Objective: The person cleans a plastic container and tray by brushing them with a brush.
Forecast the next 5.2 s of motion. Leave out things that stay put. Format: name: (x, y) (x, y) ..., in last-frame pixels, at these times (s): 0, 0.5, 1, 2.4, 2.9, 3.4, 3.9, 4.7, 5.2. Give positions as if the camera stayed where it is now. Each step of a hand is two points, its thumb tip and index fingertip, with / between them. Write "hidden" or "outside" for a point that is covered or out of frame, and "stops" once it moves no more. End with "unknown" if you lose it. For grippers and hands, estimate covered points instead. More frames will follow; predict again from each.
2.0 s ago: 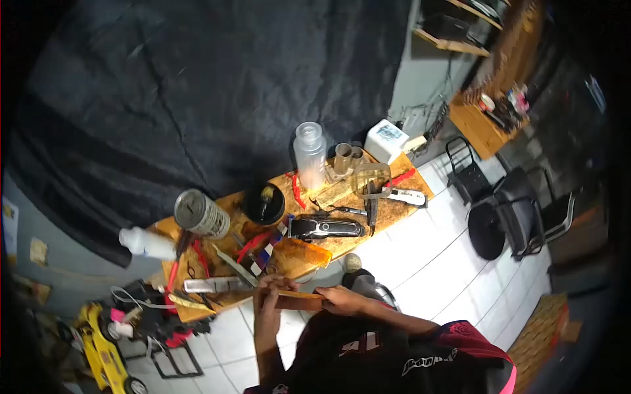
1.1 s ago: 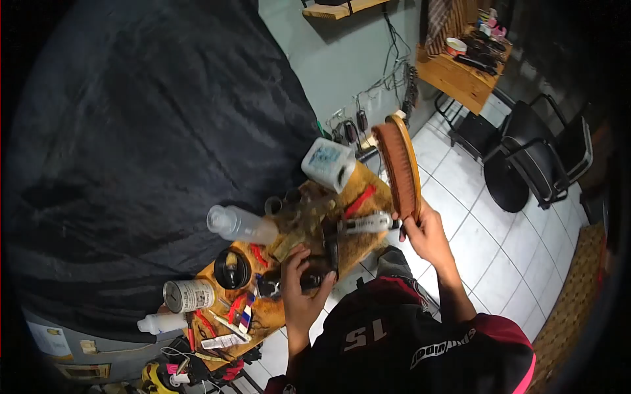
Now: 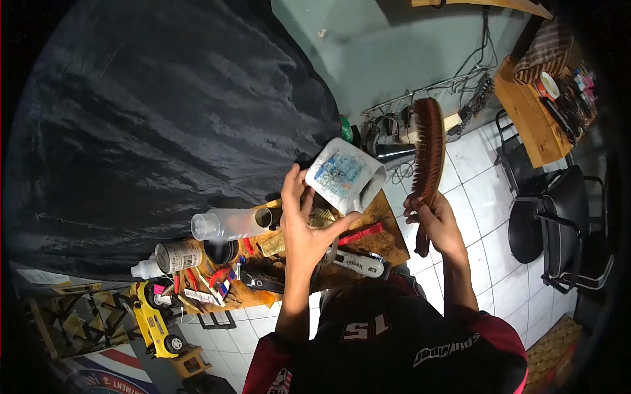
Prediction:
wooden hand brush: (428, 165) (462, 325) (423, 354) (365, 360) (381, 355) (364, 350) (329, 358) (334, 351) (353, 331)
white plastic container with blue label: (345, 177) (365, 306) (375, 338) (336, 363) (354, 355) (337, 337) (338, 326) stops
left hand: (355, 216)/(297, 166) (360, 349)/(311, 304) (368, 364)/(351, 334) (344, 379)/(310, 370) (361, 371)/(330, 364) (345, 352)/(322, 343) (343, 343)/(323, 332) stops
right hand: (416, 199)/(411, 198) (428, 337)/(429, 330) (402, 365)/(404, 357) (360, 369)/(360, 362) (377, 367)/(377, 359) (368, 363)/(369, 352) (347, 363)/(342, 358) (352, 355)/(345, 350) (363, 341)/(364, 331)

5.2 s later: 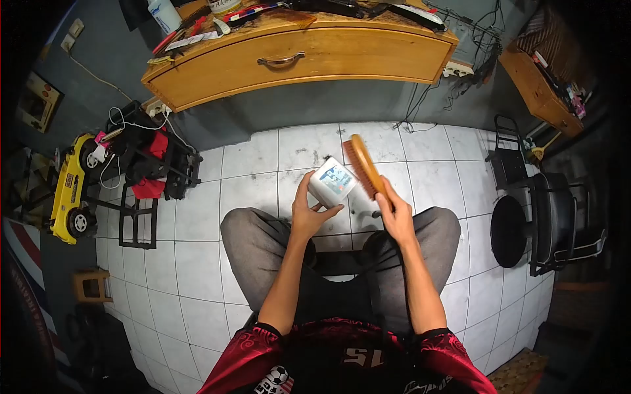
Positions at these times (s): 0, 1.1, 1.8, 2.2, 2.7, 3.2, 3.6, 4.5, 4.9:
wooden hand brush: (367, 171) (357, 184) (349, 179) (360, 191) (361, 191) (351, 184) (365, 172) (350, 184) (361, 173)
white plastic container with blue label: (332, 183) (334, 193) (327, 187) (322, 187) stops
left hand: (340, 208)/(315, 172) (340, 213)/(321, 181) (313, 185)/(310, 173) (297, 181)/(316, 180) (287, 183)/(314, 180) stops
right hand: (379, 195)/(384, 177) (370, 201)/(369, 188) (369, 196)/(362, 183) (369, 205)/(370, 195) (369, 204)/(371, 192) (368, 200)/(360, 192) (376, 194)/(369, 182) (364, 204)/(359, 190) (370, 197)/(367, 184)

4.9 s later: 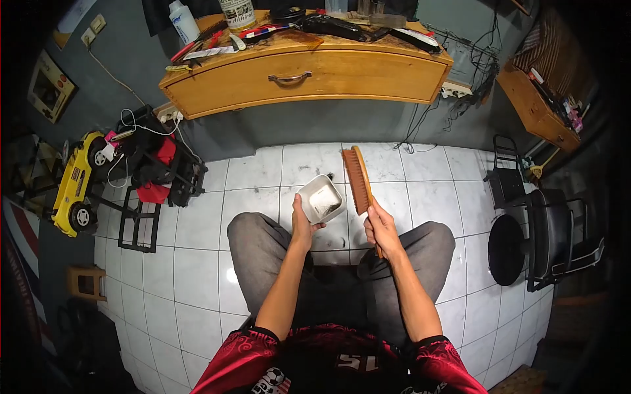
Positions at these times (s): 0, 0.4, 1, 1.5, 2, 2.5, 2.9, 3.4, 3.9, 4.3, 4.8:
wooden hand brush: (360, 186) (357, 197) (350, 196) (348, 190) (365, 184) (357, 194) (369, 185) (370, 185) (353, 197) stops
white plastic container with blue label: (320, 199) (315, 187) (317, 187) (325, 190) (323, 187) (323, 189) (345, 211) (325, 191) (322, 188) (319, 190) (323, 193)
left hand: (293, 194)/(315, 195) (295, 193)/(309, 191) (310, 198)/(321, 194) (320, 200)/(322, 197) (317, 197)/(318, 193) (321, 201)/(320, 191) (335, 209)/(327, 197) (322, 200)/(323, 195) (322, 202)/(323, 193) (323, 206)/(318, 189) (324, 208)/(327, 196)
right hand: (367, 209)/(365, 197) (366, 213)/(369, 202) (357, 214)/(360, 199) (357, 212)/(359, 194) (371, 205)/(374, 188) (359, 211)/(368, 195) (371, 203)/(377, 188) (375, 205)/(375, 192) (361, 211)/(364, 199) stops

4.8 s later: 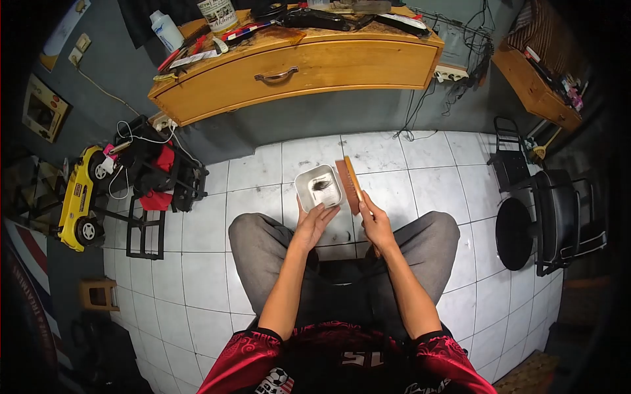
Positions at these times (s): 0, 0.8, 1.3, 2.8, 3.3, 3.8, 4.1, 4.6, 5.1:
wooden hand brush: (351, 189) (377, 181) (347, 183) (353, 186) (358, 188) (343, 194) (345, 182) (376, 188) (372, 180)
white plastic container with blue label: (319, 189) (348, 209) (321, 189) (319, 187) (313, 187) (309, 188) (315, 187) (336, 193) (335, 202)
left hand: (321, 205)/(323, 192) (331, 210)/(327, 196) (308, 198)/(311, 186) (304, 195)/(310, 184) (299, 193)/(306, 186) (297, 195)/(308, 191) (314, 195)/(307, 189) (333, 206)/(311, 187) (325, 208)/(316, 188)
right hand: (358, 203)/(364, 188) (382, 192)/(373, 194) (361, 204)/(360, 186) (363, 202)/(365, 185) (365, 204)/(370, 190) (351, 211)/(351, 196) (355, 208)/(357, 189) (367, 196)/(368, 203) (368, 196)/(367, 195)

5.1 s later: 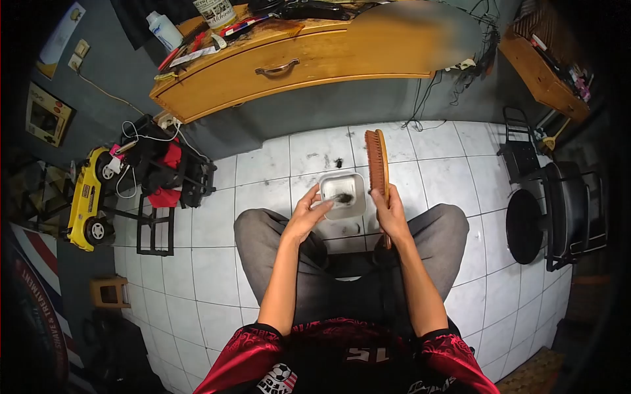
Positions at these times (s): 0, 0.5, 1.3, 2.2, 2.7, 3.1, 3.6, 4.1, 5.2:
wooden hand brush: (378, 172) (360, 173) (361, 189) (362, 181) (358, 183) (365, 174) (351, 192) (349, 194) (359, 194)
white plastic container with blue label: (341, 195) (308, 159) (313, 164) (297, 165) (314, 169) (318, 170) (322, 172) (329, 174) (314, 170)
left hand: (330, 201)/(321, 182) (321, 182)/(289, 158) (324, 190)/(294, 161) (312, 183)/(278, 170) (329, 186)/(295, 169) (332, 189)/(297, 172) (331, 194)/(302, 168) (335, 200)/(309, 169) (327, 189)/(289, 169)
right hand: (374, 189)/(373, 187) (372, 195)/(375, 185) (373, 209)/(376, 192) (377, 192)/(370, 198) (368, 199)/(367, 201) (376, 191)/(373, 190) (362, 208)/(363, 188) (356, 207)/(357, 191) (372, 207)/(370, 196)

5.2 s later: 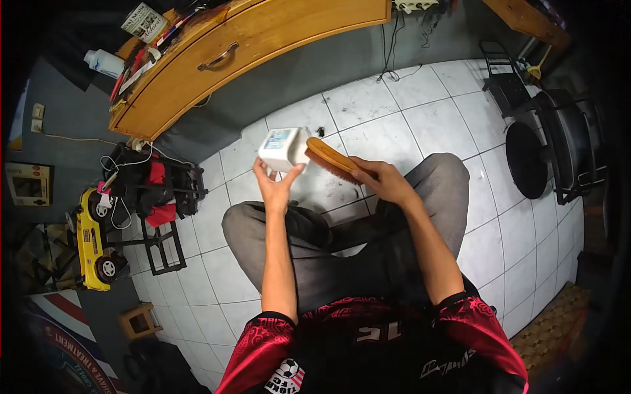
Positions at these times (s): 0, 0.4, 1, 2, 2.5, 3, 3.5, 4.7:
wooden hand brush: (336, 163) (328, 172) (332, 173) (337, 165) (347, 181) (330, 185) (335, 173) (351, 154)
white plastic container with blue label: (284, 149) (292, 148) (300, 151) (301, 155) (285, 150) (308, 156) (303, 160) (304, 163)
left hand: (301, 166)/(260, 155) (309, 171)/(269, 150) (314, 171)/(277, 149) (315, 174)/(280, 154) (303, 170)/(264, 154) (321, 186)/(295, 145) (316, 181)/(288, 146) (304, 167)/(284, 153)
right hand: (353, 173)/(350, 161) (348, 181)/(345, 172) (344, 179)/(340, 164) (355, 176)/(353, 162) (359, 188)/(357, 176) (341, 178)/(334, 192) (359, 187)/(353, 168) (360, 171)/(356, 153)

